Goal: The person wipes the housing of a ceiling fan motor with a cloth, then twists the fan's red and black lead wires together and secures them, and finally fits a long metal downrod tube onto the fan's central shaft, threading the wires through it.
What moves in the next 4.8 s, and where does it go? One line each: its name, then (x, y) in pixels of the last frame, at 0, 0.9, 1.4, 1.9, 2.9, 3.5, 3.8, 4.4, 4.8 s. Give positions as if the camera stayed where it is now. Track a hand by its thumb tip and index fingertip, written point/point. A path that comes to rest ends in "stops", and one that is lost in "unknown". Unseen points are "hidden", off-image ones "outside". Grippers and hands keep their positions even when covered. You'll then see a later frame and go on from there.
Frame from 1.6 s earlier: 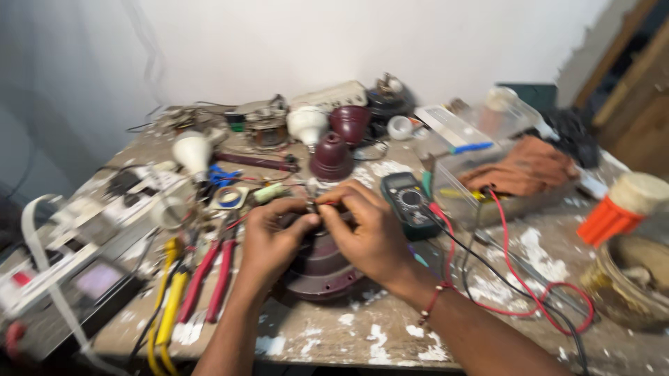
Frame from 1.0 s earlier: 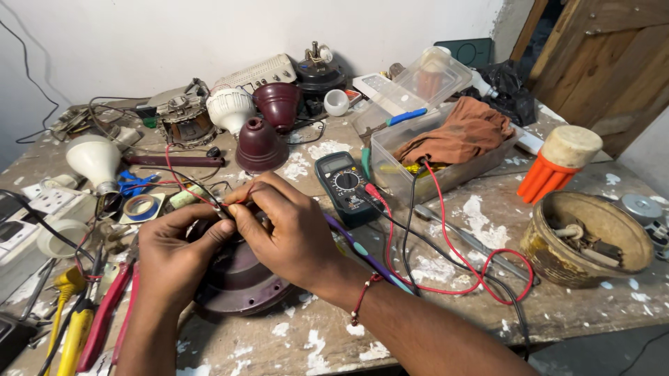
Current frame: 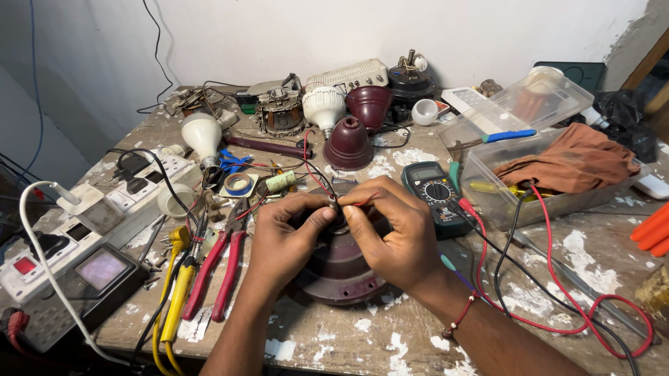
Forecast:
left hand: (332, 212)/(332, 206) (333, 215)/(332, 207) (333, 212)/(333, 204) (334, 210)/(332, 203) (326, 204)/(326, 197) (359, 240)/(315, 187) (339, 235)/(315, 198) (333, 212)/(327, 201) (334, 211)/(330, 199)
right hand: (349, 208)/(347, 202) (344, 210)/(349, 205) (350, 201)/(357, 197) (335, 210)/(346, 194) (352, 257)/(348, 244) (375, 195)/(377, 188) (352, 190)/(353, 168) (350, 214)/(344, 201) (359, 204)/(351, 190)

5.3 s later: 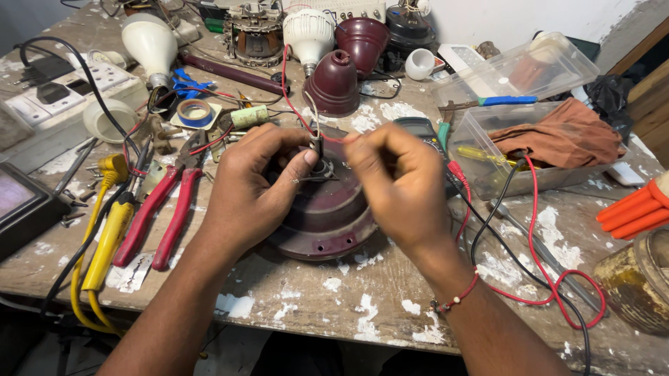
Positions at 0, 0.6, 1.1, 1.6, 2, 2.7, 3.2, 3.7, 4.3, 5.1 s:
red, white and black fan lead wires: (319, 131) (318, 130) (315, 138) (304, 137) (304, 138) (291, 134) (317, 139) (337, 136) (340, 139) (339, 147)
left hand: (312, 158)/(307, 144) (316, 160)/(314, 142) (307, 157)/(305, 146) (318, 180)/(285, 176) (315, 179)/(286, 171) (302, 180)/(279, 150) (318, 178)/(303, 151) (332, 175)/(316, 152) (332, 177)/(316, 153) (327, 178)/(315, 158)
right hand: (349, 140)/(347, 153) (330, 147)/(329, 139) (340, 194)/(333, 179) (358, 193)/(328, 182) (347, 161)/(331, 166) (308, 139)/(309, 125) (331, 142)/(329, 131) (350, 152)/(346, 141) (358, 156)/(352, 148) (357, 164)/(353, 156)

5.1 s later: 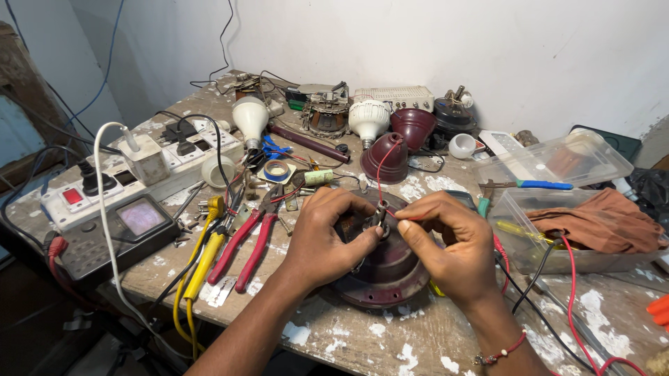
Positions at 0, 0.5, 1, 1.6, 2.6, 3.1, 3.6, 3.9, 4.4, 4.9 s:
red, white and black fan lead wires: (388, 211) (389, 214) (392, 205) (408, 213) (405, 216) (406, 218) (411, 218) (406, 226) (406, 222) (397, 244)
left hand: (376, 236)/(367, 218) (376, 224)/(374, 212) (376, 222)/(374, 208) (370, 230)/(391, 199) (372, 218)/(371, 198) (372, 220)/(371, 200) (373, 222)/(370, 202) (370, 223)/(371, 203) stops
right hand: (404, 227)/(401, 220) (406, 226)/(406, 220) (405, 204)/(405, 199) (391, 219)/(417, 193) (410, 216)/(414, 212) (388, 223)/(391, 219) (397, 222)/(399, 226) (389, 230)/(392, 230) (382, 223)/(390, 219) (382, 248)/(392, 247)

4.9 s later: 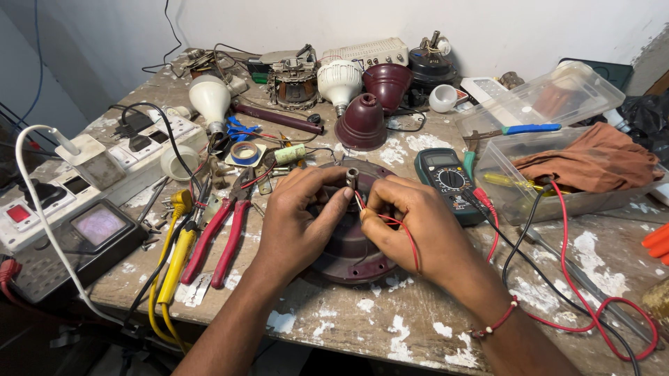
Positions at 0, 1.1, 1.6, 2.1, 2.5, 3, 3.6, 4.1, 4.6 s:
red, white and black fan lead wires: (378, 214) (369, 203) (356, 210) (364, 207) (360, 204) (374, 203) stops
left hand: (348, 197)/(345, 174) (351, 207)/(335, 184) (333, 192)/(330, 183) (326, 200)/(315, 183) (328, 201)/(321, 185) (330, 191)/(331, 177) (294, 172)/(293, 164) (278, 173)/(275, 166) (279, 127)/(271, 134)
right hand: (366, 219)/(376, 216) (385, 185)/(384, 171) (357, 210)/(355, 200) (344, 206)/(341, 192) (352, 205)/(351, 193) (403, 161)/(400, 157) (397, 179)/(396, 175) (413, 142)/(423, 148) (346, 131)/(357, 129)

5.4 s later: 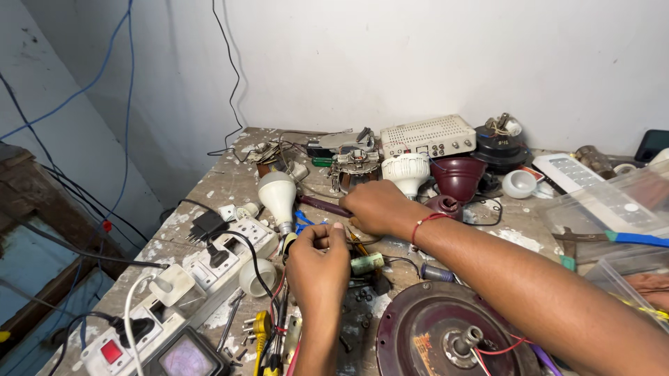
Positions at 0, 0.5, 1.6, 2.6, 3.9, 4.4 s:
maroon metal downrod tube: (340, 211) (339, 208) (498, 207) (443, 181) (664, 203) outside
left hand: (337, 226)/(331, 233) (349, 227)/(344, 235) (380, 223)/(377, 208) (354, 228)/(368, 233) (456, 269)/(445, 260) (416, 272)/(410, 247)
right hand: (357, 222)/(356, 213) (364, 220)/(368, 209) (510, 170)/(516, 133) (445, 168)/(455, 152) (587, 214)/(634, 146) (617, 216)/(663, 149)

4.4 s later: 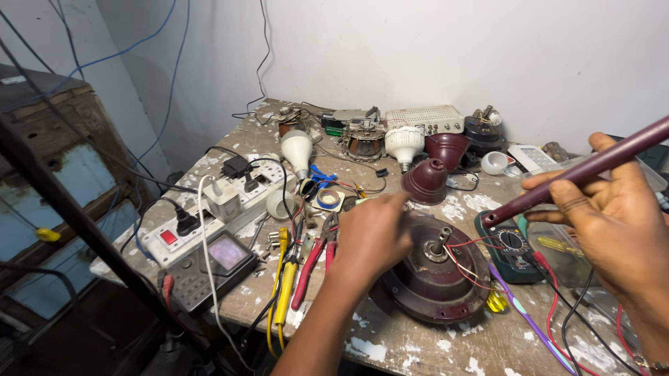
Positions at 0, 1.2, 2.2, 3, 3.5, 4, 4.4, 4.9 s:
maroon metal downrod tube: (591, 167) (553, 181) (511, 164) (484, 160) (492, 162) (491, 167) (501, 168) (497, 165)
red, white and black fan lead wires: (460, 259) (460, 259) (444, 268) (445, 269) stops
left hand: (407, 221)/(404, 201) (400, 271)/(380, 278) (442, 255)/(433, 237) (439, 248)/(438, 237) (442, 248)/(439, 238) (448, 250)/(443, 235) (429, 241)/(420, 223) (349, 219)/(352, 216)
right hand: (561, 181)/(599, 135) (520, 203)/(532, 162) (485, 196)/(502, 142) (462, 191)/(468, 155) (465, 198)/(472, 178) (469, 207)/(472, 186) (473, 205)/(477, 187) (469, 202)/(474, 187)

